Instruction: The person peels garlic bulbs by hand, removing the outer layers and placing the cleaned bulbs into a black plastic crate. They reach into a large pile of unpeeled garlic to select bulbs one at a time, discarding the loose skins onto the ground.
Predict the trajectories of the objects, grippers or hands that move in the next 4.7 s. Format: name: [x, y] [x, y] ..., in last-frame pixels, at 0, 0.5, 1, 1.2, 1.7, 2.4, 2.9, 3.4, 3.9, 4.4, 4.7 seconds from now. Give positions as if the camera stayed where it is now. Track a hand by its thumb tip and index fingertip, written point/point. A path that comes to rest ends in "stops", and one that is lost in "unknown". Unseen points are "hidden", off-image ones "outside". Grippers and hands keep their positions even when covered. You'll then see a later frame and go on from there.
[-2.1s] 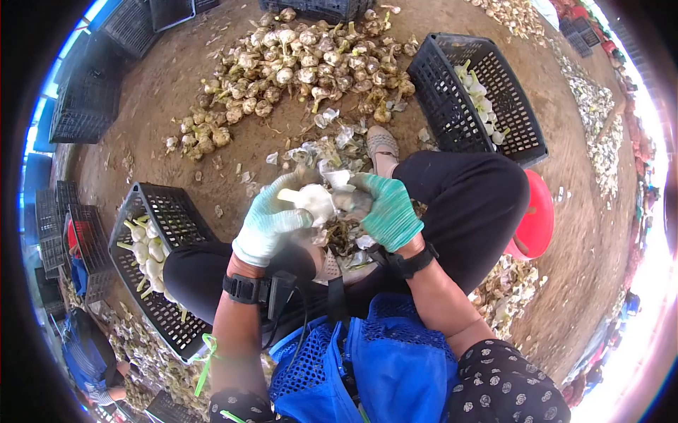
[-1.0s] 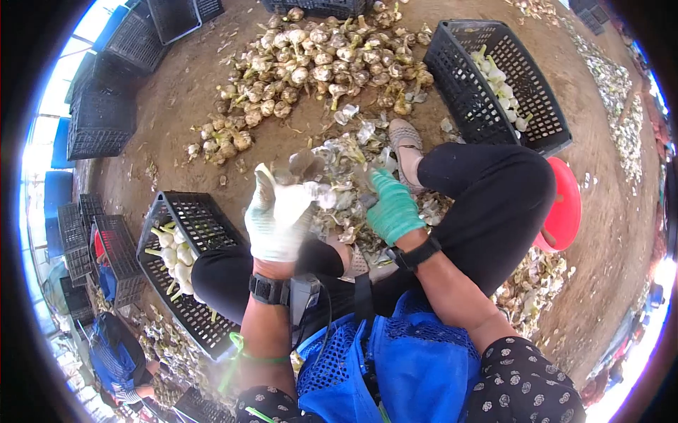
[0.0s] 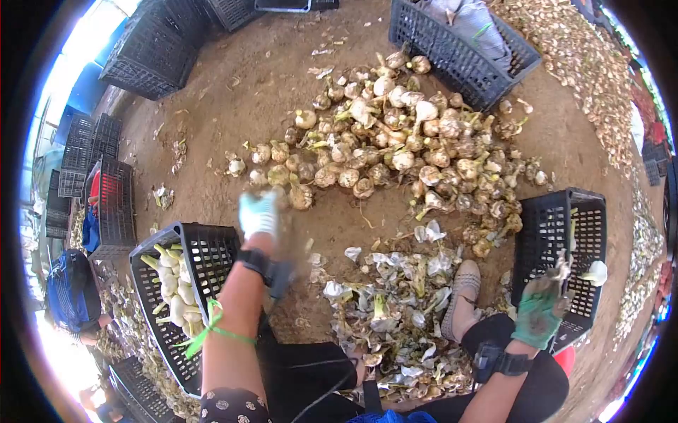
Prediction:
large garlic bulb with yellow-green stem: hidden hidden hidden hidden hidden [444, 396] outside outside outside outside outside
greenish dirty garlic bulb: [279, 176] [279, 176] [297, 179] stops
left hand: [280, 191]/[257, 190] [246, 163]/[225, 163] [299, 197]/[286, 192] [348, 224]/[329, 208] [399, 239]/[394, 208] [446, 415]/[459, 390] outside/[428, 419] outside/[413, 419] outside/[423, 406] outside outside/[407, 418]
right hand: [565, 296]/[559, 273] [425, 278]/[423, 275] [413, 276]/[410, 273] [425, 284]/[423, 280] [440, 293]/[435, 286] [458, 380]/[465, 368] [443, 415]/[447, 406] outside/[442, 414] outside [489, 396]/[498, 386] outside

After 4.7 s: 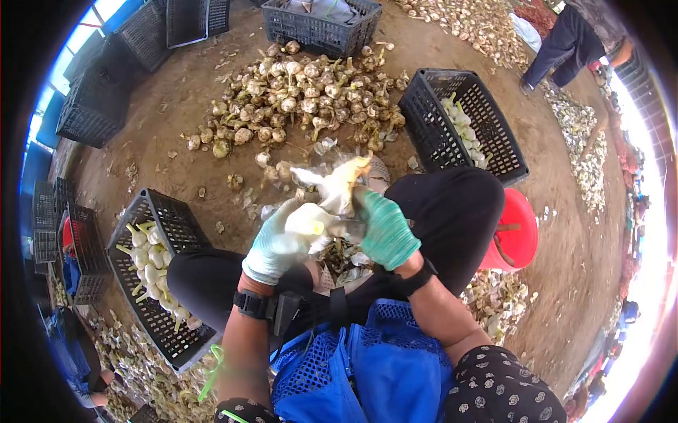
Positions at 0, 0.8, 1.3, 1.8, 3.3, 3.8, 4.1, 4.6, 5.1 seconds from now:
large garlic bulb with yellow-green stem: [308, 225] [297, 218] [284, 206] [267, 220] [172, 254] hidden hidden hidden hidden
large garlic bulb with long stem: [285, 169] [285, 169] [285, 169] [285, 169] [285, 169] [285, 169] [295, 181] [317, 206] [304, 231]
left hand: [305, 240]/[311, 198] [277, 197]/[284, 193] [261, 190]/[271, 189] [240, 196]/[269, 196] [156, 230]/[155, 225] [255, 159]/[259, 160] [290, 175]/[290, 156] [329, 197]/[321, 166] [319, 239]/[299, 186]
right hand: [345, 220]/[348, 201] [324, 225]/[323, 211] [316, 226]/[314, 215] [319, 225]/[319, 186] [264, 227]/[254, 216] [298, 208]/[292, 203] [325, 180]/[321, 183] [332, 176]/[335, 178] [318, 198]/[321, 191]

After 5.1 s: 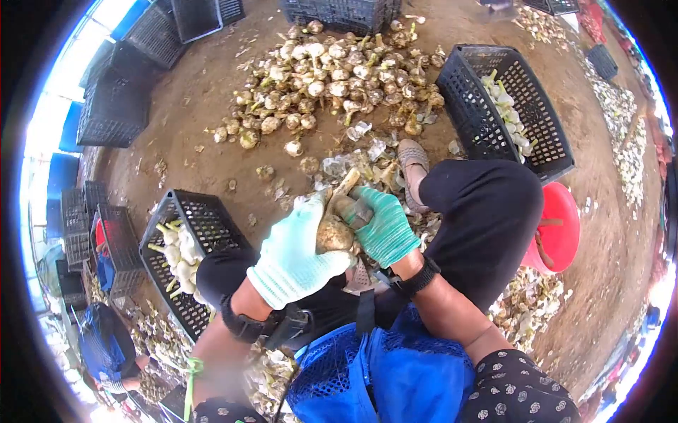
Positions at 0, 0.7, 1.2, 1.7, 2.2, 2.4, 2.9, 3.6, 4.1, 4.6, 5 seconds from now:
large garlic bulb with long stem: [334, 235] [325, 258] [331, 239] [327, 212] [324, 208] [325, 240] [335, 234] [329, 228] [300, 225] [173, 237] hidden
left hand: [344, 259]/[321, 199] [326, 286]/[314, 233] [315, 245]/[316, 207] [287, 211]/[295, 192] [297, 224]/[302, 195] [272, 251]/[312, 215] [294, 244]/[321, 212] [308, 219]/[308, 209] [276, 211]/[291, 202] [188, 228]/[187, 204] [305, 169]/[290, 168]
right hand: [344, 209]/[348, 199] [330, 243]/[333, 232] [342, 228]/[343, 218] [341, 221]/[340, 217] [341, 215]/[341, 209] [382, 191]/[387, 173] [339, 227]/[342, 213] [341, 229]/[346, 217] [316, 233]/[312, 205] [344, 221]/[338, 202] [367, 203]/[355, 189]

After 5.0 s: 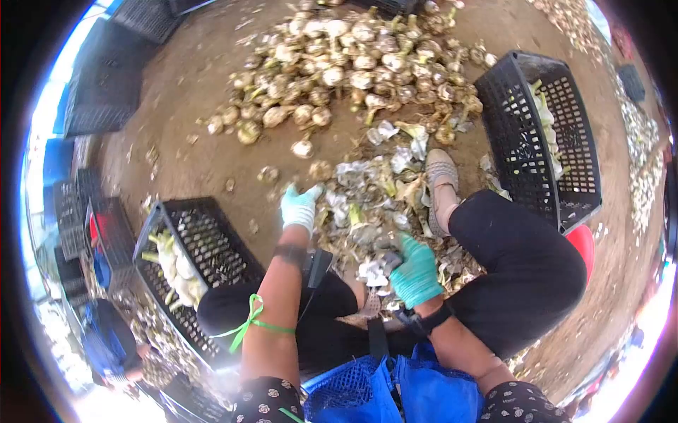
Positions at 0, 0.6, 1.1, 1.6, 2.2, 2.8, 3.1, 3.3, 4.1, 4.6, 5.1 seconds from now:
garlic bulb with thin pointed stem: [320, 170] [355, 203] [374, 286] [371, 296] [356, 275] [364, 324] [352, 310] [348, 297] [349, 296] [350, 307] [352, 302]
left hand: [317, 186]/[298, 180] [346, 195]/[347, 187] [384, 302]/[376, 259] [380, 316]/[377, 265] [363, 298]/[355, 252] [354, 339]/[370, 280] [356, 327]/[358, 268] [348, 305]/[350, 261] [341, 294]/[344, 279] [345, 299]/[337, 283] [348, 300]/[346, 282]
right hand: [396, 253]/[383, 235] [406, 224]/[403, 209] [389, 266]/[391, 250] [388, 274]/[392, 258] [394, 283]/[397, 260] [429, 252]/[431, 232] [388, 301]/[385, 279] [372, 307]/[376, 296] [379, 292]/[384, 271] [388, 278]/[393, 268] [376, 290]/[385, 276]

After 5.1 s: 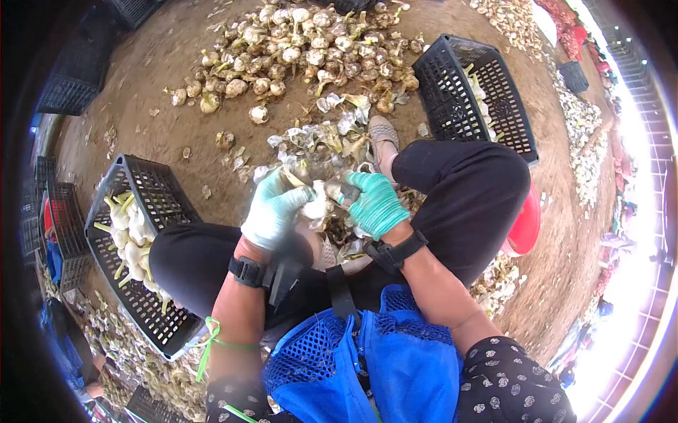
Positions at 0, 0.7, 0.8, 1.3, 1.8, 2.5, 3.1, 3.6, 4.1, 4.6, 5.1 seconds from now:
garlic bulb with thin pointed stem: [315, 202] [316, 202] [319, 200] [314, 204] [305, 199] [323, 198] [325, 204] [322, 205] [322, 208] [325, 204] [323, 184]
left hand: [312, 191]/[309, 177] [312, 190]/[310, 180] [312, 189]/[310, 181] [310, 180]/[316, 172] [293, 171]/[302, 175] [339, 217]/[333, 173] [341, 223]/[339, 188] [339, 223]/[338, 188] [339, 230]/[335, 187] [339, 230]/[333, 178] [322, 195]/[321, 162]
right hand: [336, 194]/[343, 184] [337, 196]/[339, 184] [346, 195]/[346, 184] [340, 202]/[341, 188] [343, 197]/[342, 187] [329, 196]/[335, 182] [334, 198]/[338, 189] [335, 200]/[340, 192] [340, 201]/[338, 188] [346, 201]/[344, 190] [362, 183]/[364, 169]

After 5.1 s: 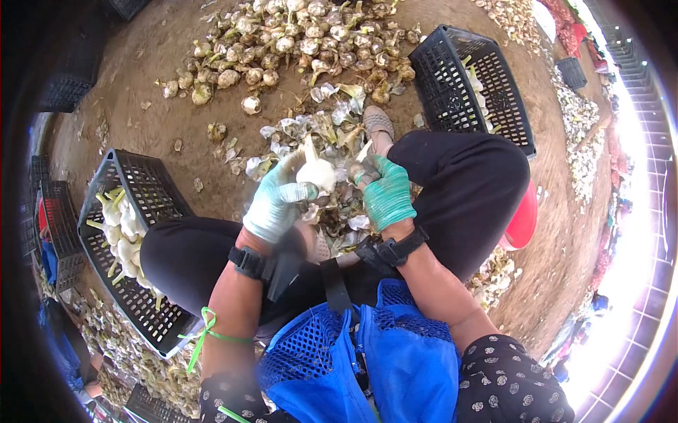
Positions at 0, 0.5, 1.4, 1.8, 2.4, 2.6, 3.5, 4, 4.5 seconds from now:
garlic bulb with thin pointed stem: [316, 176] [318, 172] [320, 184] [309, 200] [312, 197] [311, 197] [323, 178] [290, 176] [255, 161]
left hand: [315, 188]/[314, 153] [305, 172]/[308, 150] [306, 172]/[315, 153] [302, 169]/[314, 165] [302, 167]/[315, 159] [302, 165]/[315, 154] [315, 189]/[316, 156] [269, 150]/[294, 149] [235, 149]/[261, 139]
right hand: [356, 174]/[359, 161] [339, 177]/[342, 164] [348, 181]/[346, 153] [333, 191]/[330, 171] [336, 182]/[338, 174] [344, 175]/[341, 167] [354, 176]/[351, 161] [364, 165]/[362, 159] [352, 174]/[348, 161]

